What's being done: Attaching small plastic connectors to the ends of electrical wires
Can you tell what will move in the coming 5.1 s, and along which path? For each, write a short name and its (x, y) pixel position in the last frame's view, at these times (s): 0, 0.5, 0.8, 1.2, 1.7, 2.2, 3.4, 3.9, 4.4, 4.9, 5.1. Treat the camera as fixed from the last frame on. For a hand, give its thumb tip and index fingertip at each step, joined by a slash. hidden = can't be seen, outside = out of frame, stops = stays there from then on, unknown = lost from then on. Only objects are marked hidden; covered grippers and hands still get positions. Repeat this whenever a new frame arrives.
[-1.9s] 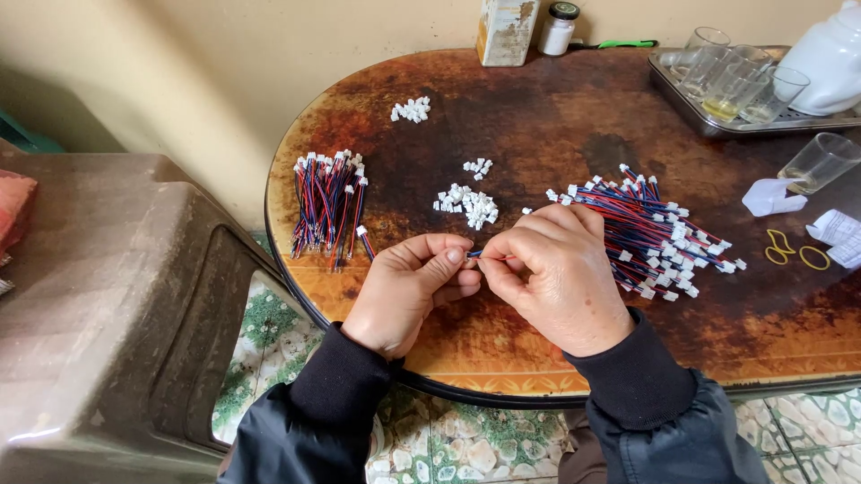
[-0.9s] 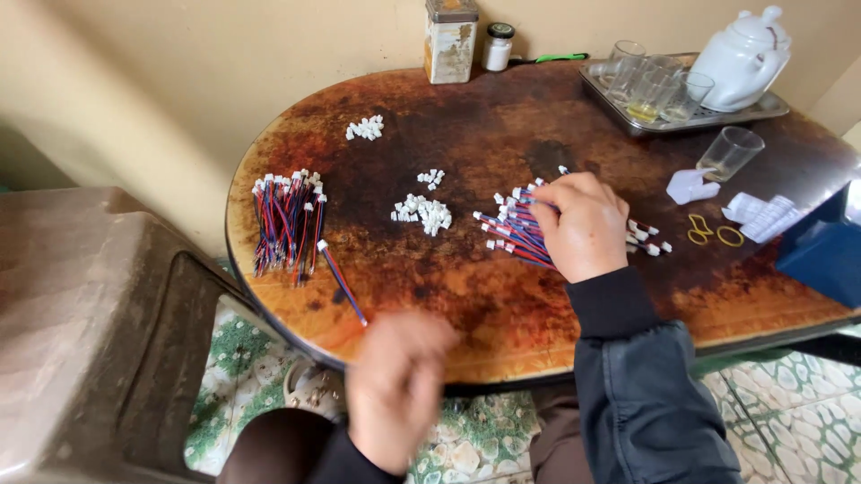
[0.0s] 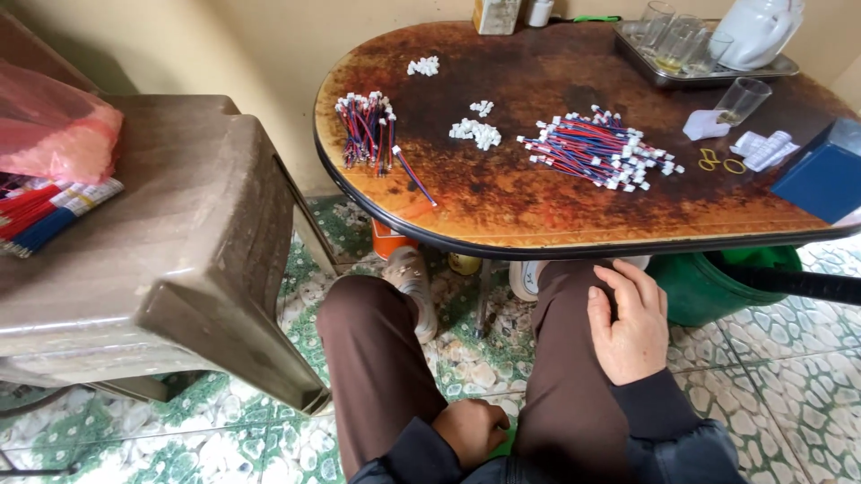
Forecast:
red and blue wire with white connector: (414, 176) (414, 176) (414, 176) (414, 176) (414, 176) (414, 176) (414, 176) (471, 206) (486, 141) (533, 102) (530, 113)
left hand: (505, 437)/(506, 427) (502, 441)/(503, 431) (515, 437)/(521, 427) (520, 430)/(523, 429) (506, 431)/(513, 429) (507, 437)/(514, 435) (506, 450)/(512, 444) (494, 357)/(500, 349) (486, 108)/(485, 107) (534, 110)/(536, 116) (535, 111)/(535, 113)
right hand: (598, 290)/(599, 270) (598, 304)/(599, 284) (605, 309)/(609, 288) (617, 319)/(609, 303) (550, 351)/(564, 312) (533, 364)/(547, 323) (496, 351)/(500, 326) (484, 208)/(497, 234) (506, 163)/(501, 168) (543, 89)/(542, 80) (546, 92)/(546, 93)

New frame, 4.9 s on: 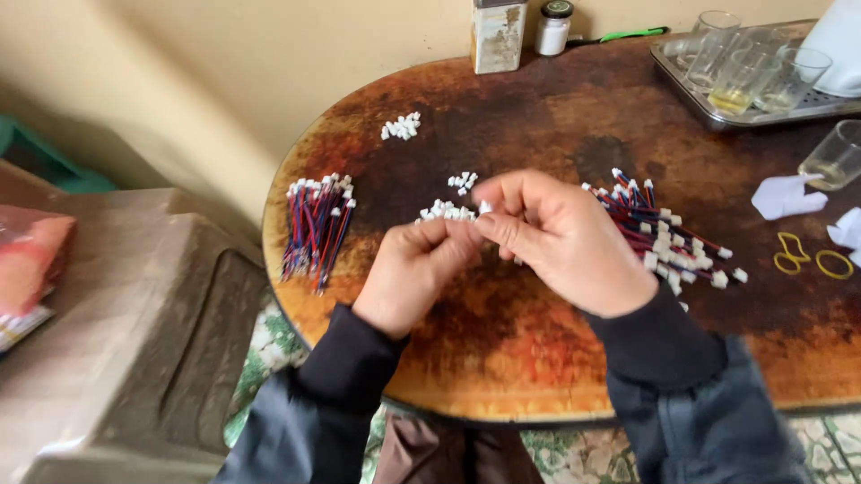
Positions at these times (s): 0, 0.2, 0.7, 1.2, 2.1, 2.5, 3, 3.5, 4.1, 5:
red and blue wire with white connector: (482, 219) (481, 230) (457, 238) (461, 236) (448, 231) (450, 237) (473, 228) (467, 231) (463, 238) (465, 250)
small white plastic connector: hidden hidden hidden hidden hidden hidden hidden (402, 252) (436, 232) (452, 245)
left hand: (480, 234)/(486, 238) (480, 237)/(483, 236) (449, 240)/(451, 251) (441, 240)/(441, 244) (436, 233)/(440, 236) (436, 233)/(440, 232) (389, 243)/(406, 236) (403, 260)/(402, 248) (432, 237)/(436, 227) (442, 249)/(446, 239)
right hand: (478, 222)/(480, 205) (490, 217)/(492, 214) (464, 235)/(466, 220) (479, 224)/(480, 230) (465, 224)/(460, 240) (460, 234)/(458, 236) (481, 223)/(479, 225) (477, 229)/(474, 235) (473, 232)/(471, 238) (470, 247)/(469, 256)

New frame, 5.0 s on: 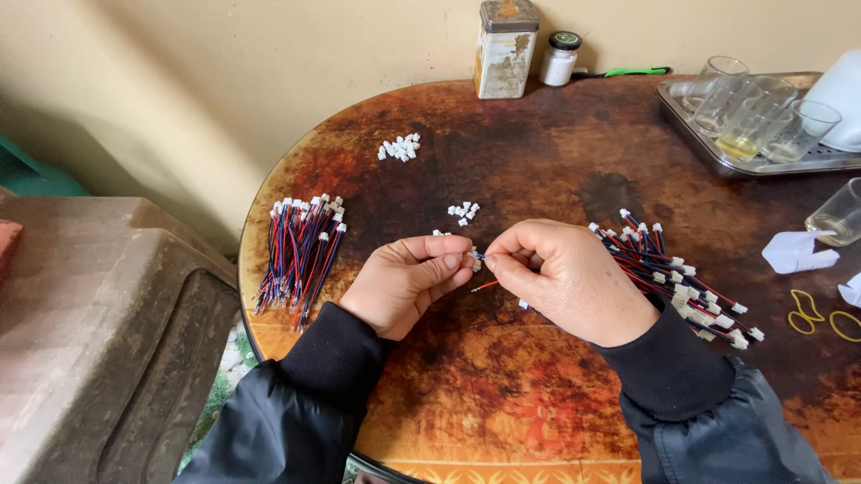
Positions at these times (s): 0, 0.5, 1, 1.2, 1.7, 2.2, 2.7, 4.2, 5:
left hand: (461, 258)/(465, 246) (466, 266)/(466, 238) (469, 269)/(468, 241) (471, 271)/(468, 241) (474, 275)/(471, 245) (473, 271)/(473, 257) (474, 261)/(476, 265) (466, 266)/(465, 250) (468, 268)/(464, 252)
right hand: (494, 263)/(492, 273) (495, 265)/(495, 276) (498, 267)/(499, 280) (495, 266)/(499, 283) (495, 270)/(501, 288) (497, 264)/(497, 278) stops

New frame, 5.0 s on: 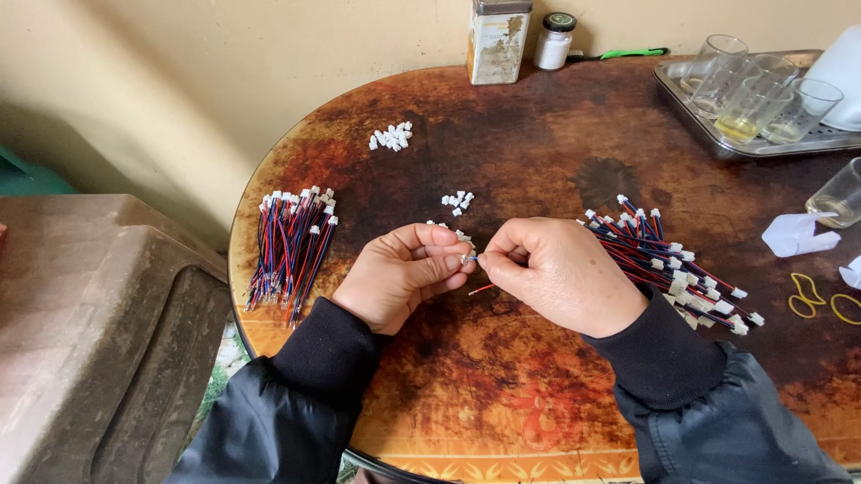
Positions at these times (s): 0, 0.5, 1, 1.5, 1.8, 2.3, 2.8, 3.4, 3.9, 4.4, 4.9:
left hand: (462, 259)/(457, 242) (461, 256)/(458, 241) (463, 259)/(458, 242) (461, 255)/(457, 240) (463, 254)/(456, 241) (457, 250)/(452, 238) (469, 257)/(472, 252) stops

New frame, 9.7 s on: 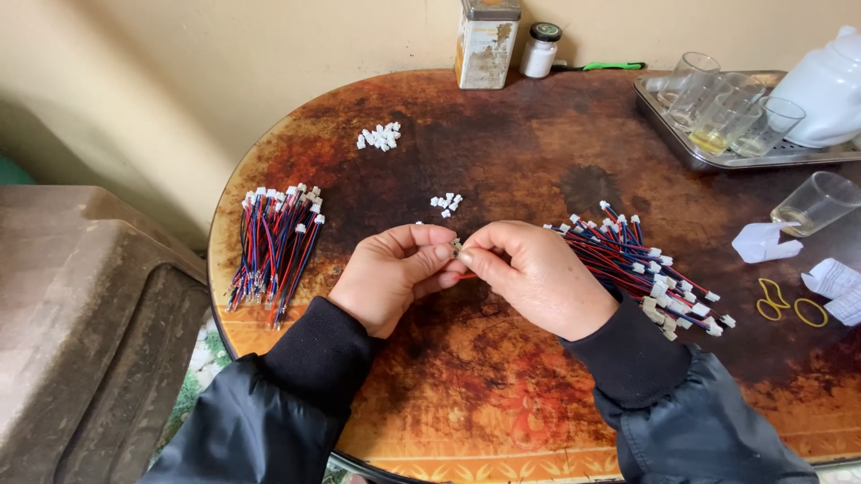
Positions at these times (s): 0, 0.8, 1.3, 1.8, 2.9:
right hand: (471, 255)/(465, 262) (469, 256)/(475, 264) (476, 251)/(486, 265) stops

